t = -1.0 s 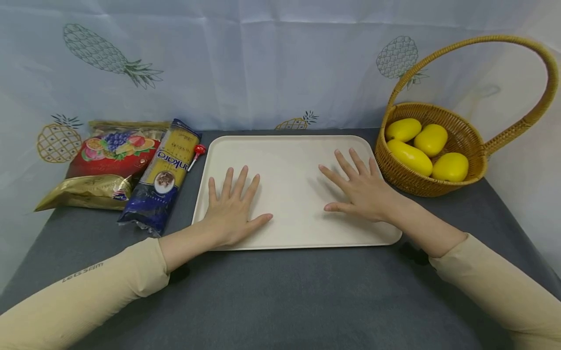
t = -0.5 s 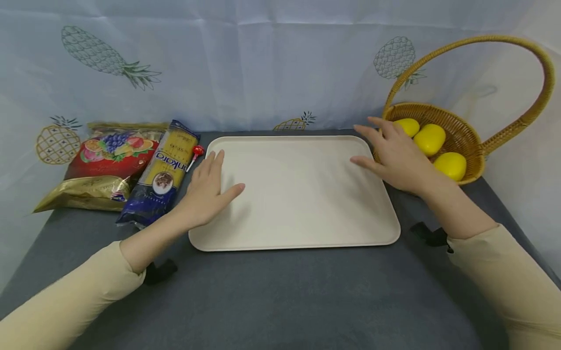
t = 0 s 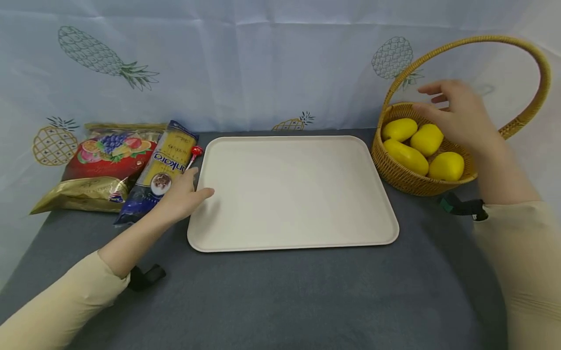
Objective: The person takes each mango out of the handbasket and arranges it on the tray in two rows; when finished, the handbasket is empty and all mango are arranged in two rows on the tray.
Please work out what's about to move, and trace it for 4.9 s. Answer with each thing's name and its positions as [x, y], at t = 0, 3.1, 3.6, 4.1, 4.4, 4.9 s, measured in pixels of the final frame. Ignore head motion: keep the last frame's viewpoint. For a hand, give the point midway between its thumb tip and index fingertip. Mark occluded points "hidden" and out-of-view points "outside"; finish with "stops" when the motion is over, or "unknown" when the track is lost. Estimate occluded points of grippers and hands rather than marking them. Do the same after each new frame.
yellow mango: [427, 139] hidden [434, 122] [426, 109] [409, 120] [372, 128]
left hand: [201, 176] [197, 206] stops

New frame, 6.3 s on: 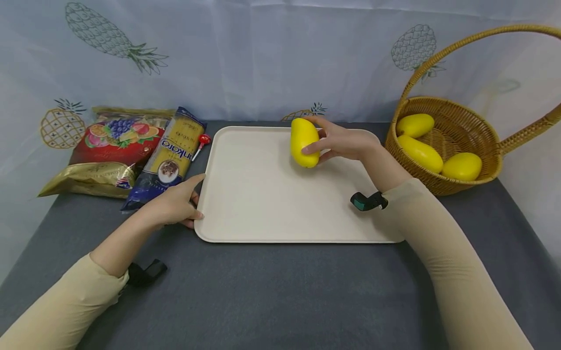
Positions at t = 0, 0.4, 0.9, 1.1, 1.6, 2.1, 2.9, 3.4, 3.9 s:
yellow mango: [305, 142] [288, 141] [277, 141] [276, 142] stops
right hand: [302, 133] [285, 130] [273, 132] [272, 132] [270, 131] [273, 130] [275, 127] [285, 117] [317, 91]

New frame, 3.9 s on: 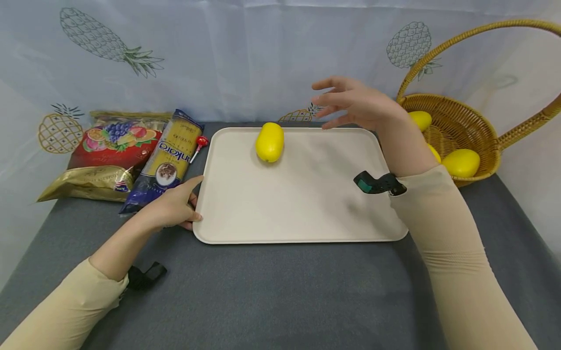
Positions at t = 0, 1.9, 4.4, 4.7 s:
right hand: [313, 91] [435, 83] [412, 119] [412, 119]

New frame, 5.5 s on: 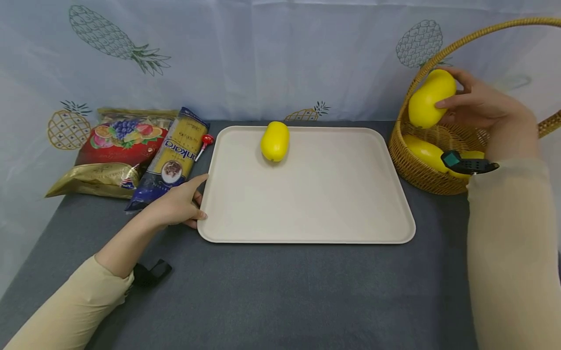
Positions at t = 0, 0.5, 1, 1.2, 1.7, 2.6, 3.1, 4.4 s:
yellow mango: [431, 99] [428, 115] [408, 122] [395, 124] [369, 129] [332, 137] [316, 141] [306, 143]
right hand: [442, 84] [434, 100] [410, 110] [398, 111] [370, 115] [331, 123] [316, 127] [306, 129]

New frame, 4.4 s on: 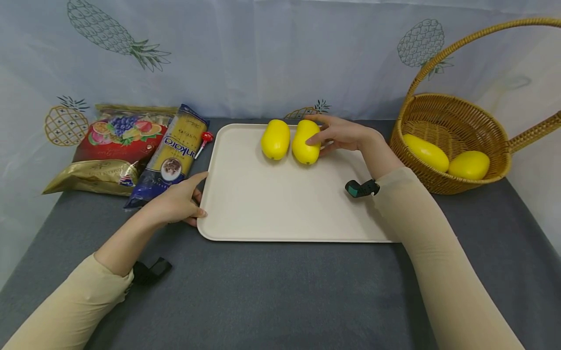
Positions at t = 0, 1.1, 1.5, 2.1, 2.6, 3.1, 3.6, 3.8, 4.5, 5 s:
right hand: [306, 127] [308, 125] [311, 125] [327, 114] [355, 102] [398, 92] [430, 88] [436, 89] [437, 107] [427, 123]

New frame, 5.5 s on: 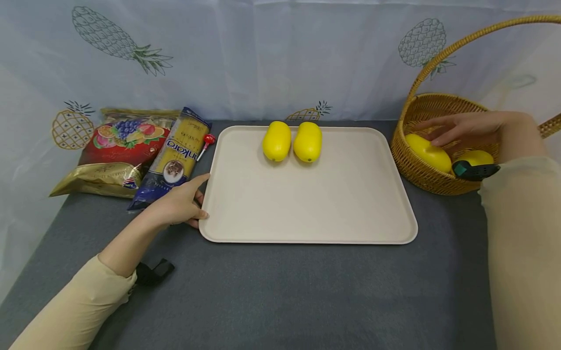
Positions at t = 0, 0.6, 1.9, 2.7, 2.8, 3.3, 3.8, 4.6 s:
yellow mango: [429, 153] [428, 153] [441, 121] [388, 140] [380, 143] [347, 154] [324, 168] [296, 184]
right hand: [425, 135] [425, 142] [444, 108] [389, 127] [380, 130] [348, 142] [323, 156] [294, 173]

